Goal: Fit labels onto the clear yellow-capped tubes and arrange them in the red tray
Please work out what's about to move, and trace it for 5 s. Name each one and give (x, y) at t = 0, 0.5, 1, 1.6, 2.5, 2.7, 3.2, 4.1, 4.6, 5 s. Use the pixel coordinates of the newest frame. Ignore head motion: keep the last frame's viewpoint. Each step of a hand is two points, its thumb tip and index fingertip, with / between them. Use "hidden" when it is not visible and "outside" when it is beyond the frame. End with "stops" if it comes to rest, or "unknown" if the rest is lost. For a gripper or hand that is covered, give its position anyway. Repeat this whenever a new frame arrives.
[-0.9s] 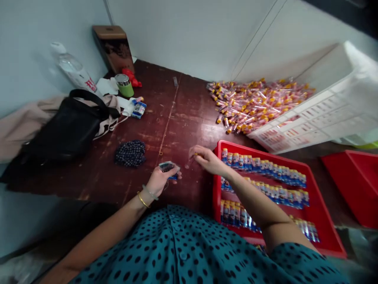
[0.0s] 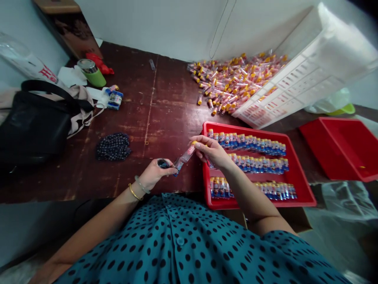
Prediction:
stack of blue sleeve labels: (165, 165) (166, 166) (177, 172) (185, 170) (196, 172) (193, 173) (196, 168) (175, 168) (175, 168) (170, 165)
clear yellow-capped tube: (188, 152) (188, 155) (193, 163) (195, 173) (282, 162) (301, 186) (293, 190) stops
clear yellow-capped tube: hidden hidden hidden (213, 173) hidden hidden (243, 162) (205, 153) (201, 166) (205, 151)
left hand: (180, 171)/(175, 170) (181, 172)/(176, 172) (188, 170)/(188, 171) (196, 169)/(197, 172) (206, 175)/(207, 174) (204, 176)/(204, 172) (205, 168)/(205, 168) (190, 174)/(184, 175) (188, 172)/(185, 175) (185, 174)/(179, 173)
right hand: (196, 144)/(190, 141) (195, 147)/(190, 144) (199, 158)/(201, 160) (197, 176)/(198, 171) (282, 163)/(282, 159) (300, 180)/(304, 179) (235, 163)/(230, 161) (207, 149)/(202, 144) (196, 154)/(197, 161) (208, 149)/(206, 144)

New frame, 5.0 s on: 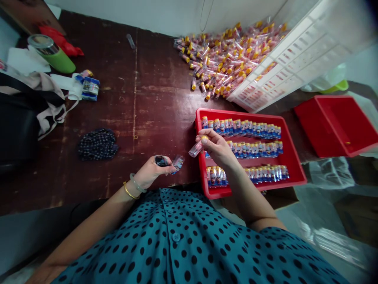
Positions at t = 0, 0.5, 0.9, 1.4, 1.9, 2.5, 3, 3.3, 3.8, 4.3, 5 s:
stack of blue sleeve labels: (162, 162) (171, 164) (174, 163) (177, 161) (189, 160) (173, 157) (163, 155) (154, 152) (138, 145) (145, 148) (160, 163)
clear yellow-capped tube: (197, 147) (187, 156) (183, 164) (186, 163) (203, 155) (298, 168) (288, 172) stops
clear yellow-capped tube: (194, 84) (194, 84) (194, 84) (194, 84) (194, 84) (194, 84) (194, 84) (194, 84) (178, 117) (164, 148) (172, 159)
left hand: (178, 169)/(173, 168) (184, 166)/(183, 167) (187, 163)/(188, 160) (190, 164)/(191, 163) (202, 166)/(199, 161) (185, 163)/(183, 158) (173, 151)/(175, 153) unknown
right hand: (201, 141)/(199, 135) (187, 156)/(193, 150) (185, 169)/(187, 161) (191, 164)/(192, 162) (209, 156)/(209, 157) (301, 164)/(300, 164) (222, 101)/(220, 100) (192, 76)/(198, 72) unknown

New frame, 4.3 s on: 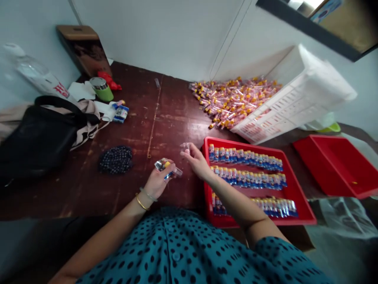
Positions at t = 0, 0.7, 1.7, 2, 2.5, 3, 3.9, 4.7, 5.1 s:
stack of blue sleeve labels: (163, 167) (174, 183) (172, 183) (174, 181) (184, 184) (190, 187) (200, 187) (199, 185) (191, 178)
clear yellow-capped tube: (172, 168) (178, 181) (191, 166) (199, 167) (192, 174) (187, 188) (189, 187) hidden hidden
clear yellow-capped tube: (185, 148) hidden hidden hidden hidden hidden hidden hidden (215, 174)
left hand: (176, 165)/(173, 163) (180, 178)/(183, 178) (186, 188)/(179, 186) (188, 190)/(180, 184) (198, 186)/(195, 187) (202, 188)/(201, 191) (210, 187)/(208, 188) (211, 187)/(206, 187) (204, 181)/(198, 178)
right hand: (181, 153)/(183, 152) (187, 190)/(182, 181) (201, 170)/(200, 165) (212, 166)/(208, 162) (202, 173)/(204, 173) (203, 192)/(201, 189) (213, 188)/(210, 187) (286, 174)/(277, 176) (213, 175)/(208, 170)

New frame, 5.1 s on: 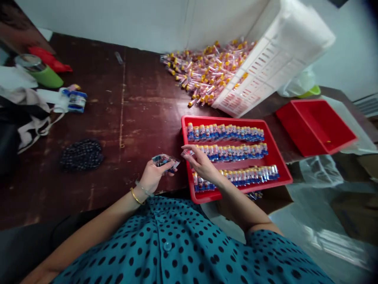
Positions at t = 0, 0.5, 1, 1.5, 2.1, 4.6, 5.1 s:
stack of blue sleeve labels: (162, 162) (155, 166) (145, 164) (144, 164) (159, 170) (142, 164) (133, 159)
clear yellow-capped tube: (188, 153) (179, 156) (179, 151) (172, 150) (173, 164) hidden hidden
left hand: (176, 162)/(172, 160) (168, 165)/(166, 170) (162, 167)/(158, 168) (162, 168)/(157, 169) (171, 170)/(173, 169) (152, 161)/(152, 160) (144, 153)/(148, 157)
right hand: (185, 155)/(181, 150) (173, 160)/(172, 160) (186, 147)/(181, 146) (179, 144)/(180, 140) (176, 161)/(179, 161) (264, 120)/(262, 119) (181, 99)/(180, 98)

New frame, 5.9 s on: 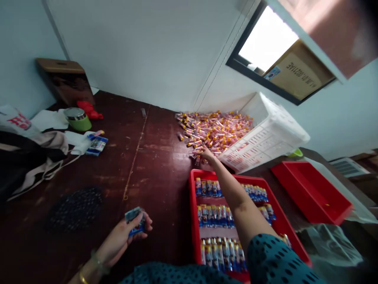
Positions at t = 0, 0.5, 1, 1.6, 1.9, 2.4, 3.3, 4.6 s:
stack of blue sleeve labels: (135, 222) (131, 230) (144, 241) (152, 249) (149, 244) (151, 242) (159, 244) (187, 241)
clear yellow-capped tube: hidden (164, 208) (166, 227) (174, 228) (174, 223) (179, 222) (177, 231) (197, 240)
clear yellow-capped tube: hidden hidden hidden hidden hidden hidden (194, 223) (215, 245)
left hand: (147, 213)/(149, 217) (148, 224)/(145, 221) (157, 239)/(156, 238) (159, 243)/(162, 235) (162, 240)/(156, 238) (168, 251)/(159, 245) (174, 246)/(172, 238) (200, 246)/(195, 234)

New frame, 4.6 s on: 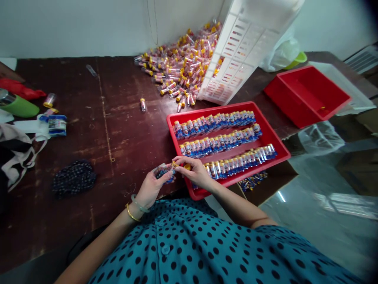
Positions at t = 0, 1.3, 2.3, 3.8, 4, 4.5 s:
stack of blue sleeve labels: (163, 172) (161, 168) (152, 177) (149, 178) (143, 181) (131, 179)
clear yellow-capped tube: (187, 167) (177, 159) (163, 165) hidden hidden hidden
clear yellow-capped tube: (143, 104) (143, 104) (143, 104) (143, 104) (143, 104) (134, 103)
left hand: (173, 172)/(172, 166) (171, 165)/(171, 164) (166, 178)/(165, 174) (159, 175)/(162, 174) (152, 176)/(156, 174) (136, 174)/(144, 173)
right hand: (175, 170)/(175, 168) (170, 163)/(172, 165) (161, 160)/(168, 150) (189, 116)/(192, 120) (174, 119)/(178, 119) (124, 103)/(129, 101)

